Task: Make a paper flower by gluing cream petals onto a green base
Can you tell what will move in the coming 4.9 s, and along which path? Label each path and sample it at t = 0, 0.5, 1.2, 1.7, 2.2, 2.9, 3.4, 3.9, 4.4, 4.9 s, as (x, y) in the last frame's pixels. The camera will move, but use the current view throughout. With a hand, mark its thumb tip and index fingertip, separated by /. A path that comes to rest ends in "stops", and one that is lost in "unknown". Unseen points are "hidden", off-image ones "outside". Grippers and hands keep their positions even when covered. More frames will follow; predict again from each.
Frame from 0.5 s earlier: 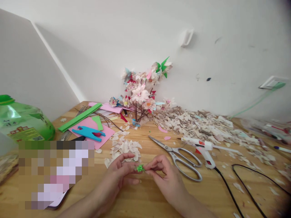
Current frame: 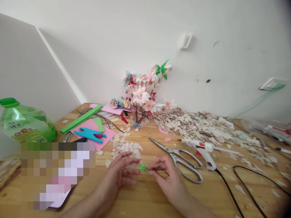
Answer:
small green paper flower base: (143, 168) (145, 175) (142, 175) stops
left hand: (131, 158)/(131, 152) (87, 128)/(77, 126) (108, 138)/(106, 135) (106, 137)/(107, 138) (94, 173)/(108, 175) (115, 153)/(123, 149) (122, 151)/(125, 145) (126, 156)/(126, 148) (113, 147)/(114, 143) (108, 141)/(105, 134)
right hand: (152, 169)/(155, 165) (154, 173)/(150, 166) (157, 182)/(148, 161) (156, 161)/(158, 156) (142, 161)/(141, 151) (134, 154)/(130, 146) (137, 150)/(137, 139) (130, 159)/(122, 149) (131, 161)/(127, 155) (126, 171)/(119, 168)

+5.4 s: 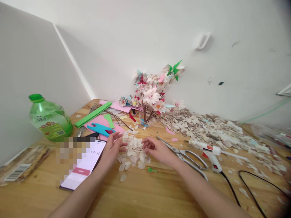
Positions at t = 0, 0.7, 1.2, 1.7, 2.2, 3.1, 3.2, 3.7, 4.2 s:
cream petal: hidden hidden hidden hidden (136, 149) (139, 152) (141, 156) (141, 163) (144, 166)
left hand: (122, 136)/(120, 133) (129, 143)/(126, 135) (123, 143)/(121, 134) (123, 145)/(122, 135) (129, 150)/(128, 138) (142, 155)/(132, 136) (142, 158)/(132, 134) (137, 158)/(140, 147) (143, 165)/(143, 153)
right hand: (147, 149)/(142, 144) (146, 151)/(142, 146) (137, 160)/(130, 155) (138, 160)/(132, 157) (139, 152)/(142, 145) (141, 150)/(144, 143) (140, 154)/(143, 145) (143, 166)/(143, 152) (143, 172)/(138, 154)

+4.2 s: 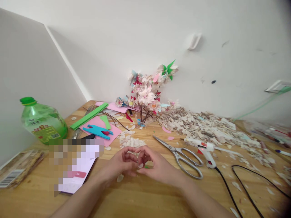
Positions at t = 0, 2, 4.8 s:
cream petal: (140, 165) (137, 153) (141, 154)
left hand: (139, 165)/(139, 152) (138, 153)/(131, 146) (141, 154)/(131, 143)

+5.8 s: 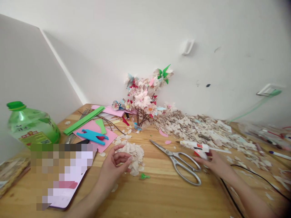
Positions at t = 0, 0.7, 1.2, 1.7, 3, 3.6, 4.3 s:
small green paper flower base: (143, 177) (143, 177) (148, 179) (148, 173) (144, 172) (141, 180) (142, 183)
cream petal: (134, 159) (134, 160) (136, 163) (136, 161) (141, 176) (140, 179) (141, 181)
left hand: (134, 158)/(124, 147) (134, 160)/(125, 148) (136, 162)/(129, 149) (135, 161)/(129, 148) (144, 175)/(136, 159) (144, 179)/(138, 161) (144, 182)/(140, 164)
right hand: (196, 157)/(202, 155) (154, 180)/(146, 176) (157, 177)/(148, 166) (155, 175)/(154, 160) (147, 179)/(153, 159) (150, 182)/(148, 163) (150, 183)/(145, 166)

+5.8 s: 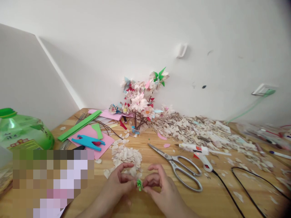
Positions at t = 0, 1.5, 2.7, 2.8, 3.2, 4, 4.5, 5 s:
small green paper flower base: (140, 185) (141, 181) (140, 186) (139, 187) (141, 184) (140, 180) (139, 179) (139, 178)
cream petal: (138, 183) (140, 183) (138, 187) (138, 188) (139, 185) (138, 180) (138, 178) (139, 176)
right hand: (146, 188)/(148, 172) (143, 187)/(150, 169) (150, 187)/(144, 186) (150, 186)/(144, 185) (150, 185)/(143, 177) (147, 181)/(145, 174) (147, 177)/(146, 173) (148, 175)/(146, 172)

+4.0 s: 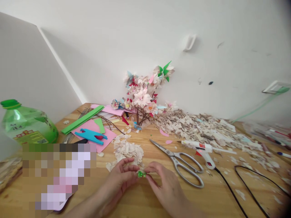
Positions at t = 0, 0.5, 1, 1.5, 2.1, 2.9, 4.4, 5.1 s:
small green paper flower base: (141, 174) (140, 173) (141, 172) (141, 171) (141, 171) (141, 172) (150, 177) (150, 177)
cream petal: (140, 174) (139, 172) (140, 171) (140, 170) (140, 170) (139, 172) (149, 178) (149, 178)
left hand: (139, 173)/(133, 160) (139, 172)/(132, 159) (139, 172)/(133, 159) (140, 171)/(133, 159) (141, 170)/(133, 159) (132, 162)/(130, 157) (112, 141)/(110, 141) (108, 139)/(109, 150)
right hand: (148, 175)/(146, 168) (149, 171)/(147, 167) (150, 170)/(147, 166) (150, 170)/(148, 168) (150, 171)/(147, 170) (151, 170)/(147, 167) (162, 158)/(160, 160) (168, 152)/(168, 160)

